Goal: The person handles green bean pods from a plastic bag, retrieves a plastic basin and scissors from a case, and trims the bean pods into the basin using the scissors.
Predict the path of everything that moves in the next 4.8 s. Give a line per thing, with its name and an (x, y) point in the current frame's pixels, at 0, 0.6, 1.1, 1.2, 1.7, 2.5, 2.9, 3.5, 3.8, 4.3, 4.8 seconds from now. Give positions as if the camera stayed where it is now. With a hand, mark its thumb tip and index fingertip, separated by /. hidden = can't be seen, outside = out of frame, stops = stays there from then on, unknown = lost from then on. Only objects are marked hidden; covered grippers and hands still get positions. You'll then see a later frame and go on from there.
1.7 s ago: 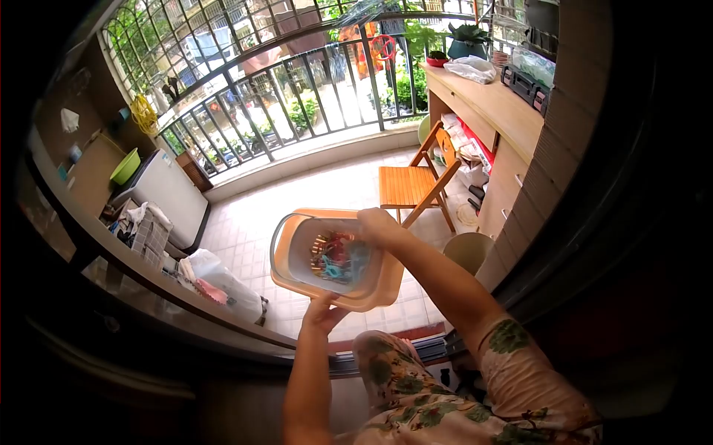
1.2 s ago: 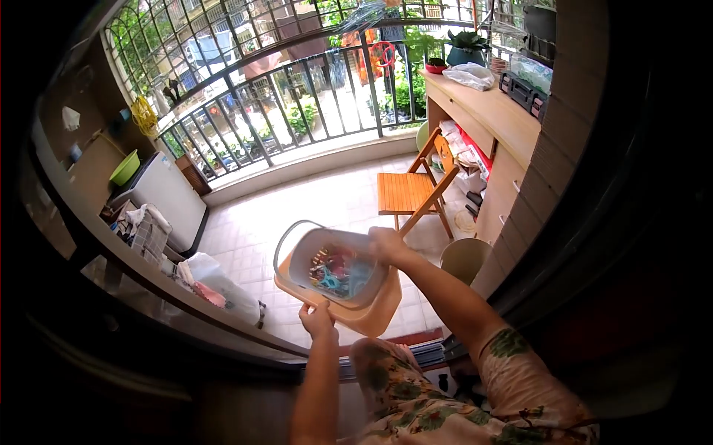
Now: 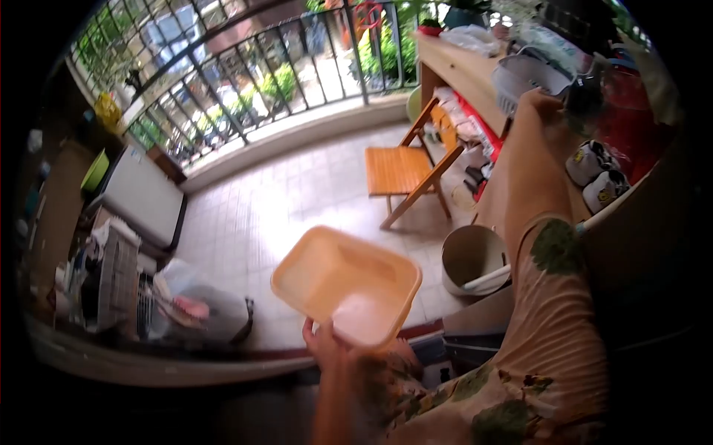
orange plastic basin: (346, 287) outside outside outside outside outside outside outside outside outside outside
grey basket of clothes pegs: (528, 82) (525, 97) stops
sliding screen door: hidden (136, 435) (165, 406) (200, 401) (222, 348) (311, 262) (309, 299) hidden hidden hidden hidden
green bean pod: hidden hidden hidden hidden hidden hidden hidden outside outside (304, 440) (292, 430)
left hand: (327, 318)/(311, 314) outside unknown
right hand: (541, 92)/(562, 106) (319, 234)/(310, 237) (257, 432)/(249, 425) (261, 420)/(254, 414) (280, 388)/(283, 385) (454, 326)/(453, 322) (384, 371)/(385, 367) outside/(330, 443) outside outside/(345, 444) (288, 424)/(282, 422)

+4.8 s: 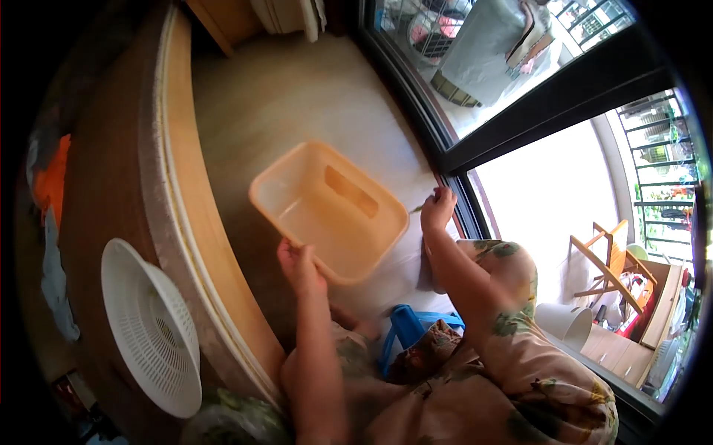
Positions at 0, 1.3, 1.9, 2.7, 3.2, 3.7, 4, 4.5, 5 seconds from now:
orange plastic basin: (329, 211) (374, 276) stops
green bean pod: (420, 207) hidden hidden (361, 285) stops
green bean pod: hidden hidden hidden hidden hidden outside outside (446, 439) (442, 425)
left hand: (311, 245)/(294, 234) (430, 381)/(434, 369) (430, 394)/(431, 380) outside outside outside outside (434, 441)/(431, 433) (443, 432)/(435, 428)
right hand: (430, 199)/(431, 191) (426, 343)/(421, 336) (467, 328)/(461, 324) (413, 346)/(408, 340) (419, 347)/(414, 341) (419, 361)/(413, 358) outside outside (454, 422)/(448, 423)

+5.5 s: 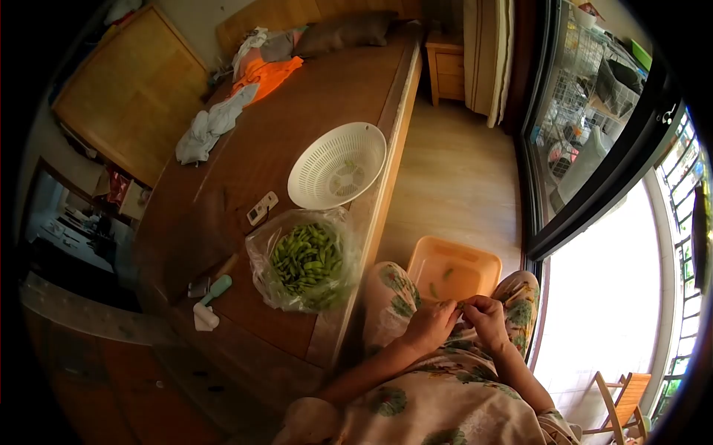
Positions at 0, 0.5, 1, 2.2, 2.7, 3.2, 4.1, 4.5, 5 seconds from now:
black case with metal clasp: hidden hidden hidden (325, 272) (329, 267) (322, 266) (351, 251) (394, 216) (394, 227)
green bean pod: (460, 306) (460, 312) (459, 308) (478, 241) (476, 245) (477, 247) (474, 244) (471, 244) (469, 240)
left hand: (458, 312)/(451, 311) (457, 316)/(451, 313) (459, 312)/(456, 307) (341, 276)/(330, 282) (346, 264)/(337, 269) (340, 258)/(335, 262) (380, 245)/(378, 246) (434, 197)/(427, 196) (380, 247)/(371, 245)
right hand: (467, 305)/(462, 308) (467, 308)/(462, 311) (466, 306)/(462, 308) (483, 242)/(482, 238) (480, 247)/(478, 242) (481, 248)/(479, 245) (480, 244)/(478, 243) (477, 246)/(475, 241) (474, 242)/(474, 238)

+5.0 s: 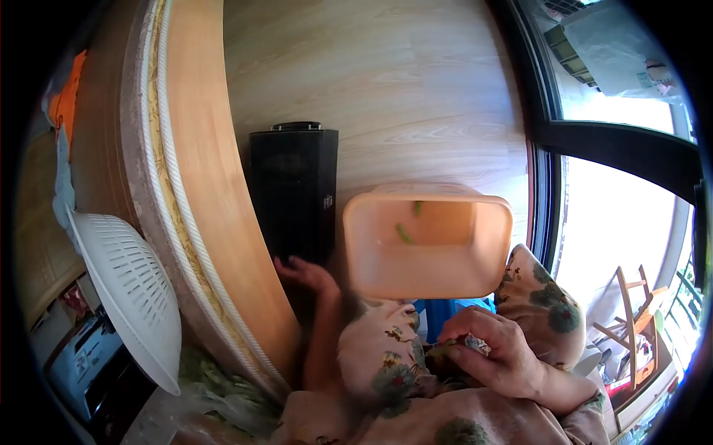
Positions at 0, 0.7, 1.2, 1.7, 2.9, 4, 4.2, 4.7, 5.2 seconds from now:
black case with metal clasp: (293, 195) (289, 187) (292, 154) (324, 113) (324, 112) (322, 117) (322, 115) stops
dark-handled scissors: hidden hidden hidden hidden hidden hidden hidden (392, 172) (416, 331)
green bean pod: (442, 348) (437, 346) (436, 338) (425, 338) hidden hidden hidden hidden hidden
left hand: (289, 253)/(277, 251) (308, 244)/(323, 237) (288, 218)/(276, 222) (291, 175)/(272, 175) (353, 128)/(362, 134) (322, 135)/(318, 132) (315, 128)/(317, 127) (368, 155)/(378, 148) (420, 314)/(430, 297)
right hand: (455, 351)/(454, 338) (452, 345)/(448, 336) (452, 338)/(448, 328) (443, 338)/(440, 328) (428, 286)/(426, 274) (427, 285)/(424, 272) (425, 285)/(422, 274) (427, 304)/(419, 279) (480, 297)/(477, 284)

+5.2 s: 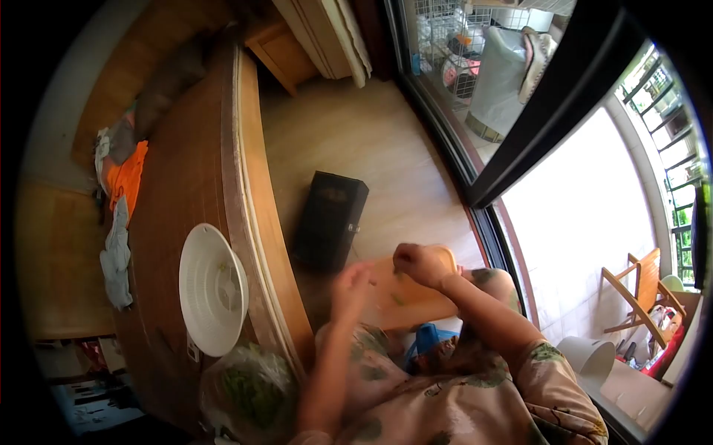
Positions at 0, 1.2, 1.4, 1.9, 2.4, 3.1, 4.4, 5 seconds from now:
black case with metal clasp: (330, 220) (330, 220) (330, 220) (327, 218) (311, 245) hidden (328, 362) (328, 362)
dark-handled scissors: (370, 283) (376, 360) (363, 332) (337, 287) (339, 291) (366, 298) (445, 372) (438, 392)
green bean pod: hidden (376, 384) (361, 352) hidden hidden (370, 318) (410, 370) (399, 394)
left hand: (368, 270)/(372, 264) (370, 372)/(378, 378) (353, 341)/(362, 347) (325, 295)/(335, 302) (326, 302)/(332, 306) (359, 306)/(370, 314) (409, 375)/(407, 366) (390, 388)/(402, 382)
right hand: (398, 265)/(399, 263) (383, 359)/(380, 347) (370, 327)/(368, 325) (351, 190)/(359, 175) (304, 228)/(311, 215) (376, 300)/(376, 300) (452, 381)/(444, 366) (446, 402)/(435, 383)

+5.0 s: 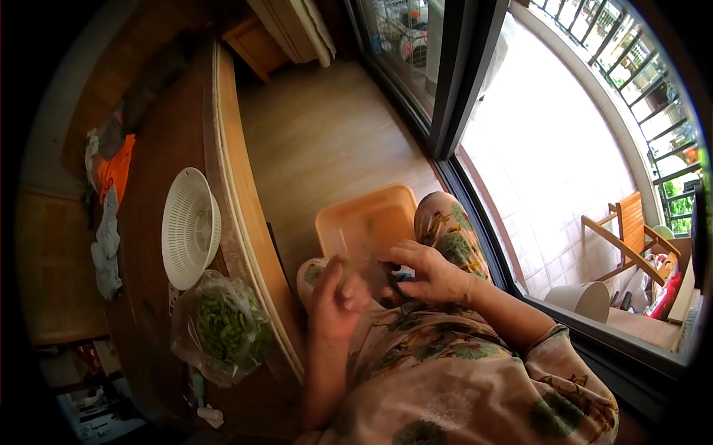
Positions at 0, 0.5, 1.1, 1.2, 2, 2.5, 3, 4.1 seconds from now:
dark-handled scissors: (387, 271) (390, 276) (376, 284) (376, 282) (386, 268) (386, 261) (383, 237) (276, 297)
green bean pod: (344, 273) (346, 284) (325, 267) (324, 264) (332, 257) (320, 255) (310, 266) hidden
left hand: (334, 267)/(345, 256) (340, 265)/(353, 262) (330, 268)/(340, 262) (330, 266)/(341, 261) (338, 261)/(352, 267) (324, 260)/(338, 258) (316, 267)/(328, 264) (351, 266)/(364, 268)
right hand: (399, 286)/(381, 258) (403, 288)/(383, 263) (388, 305)/(377, 270) (393, 304)/(376, 270) (403, 287)/(384, 261) (400, 276)/(385, 253) (399, 247)/(390, 232) (287, 304)/(272, 291)

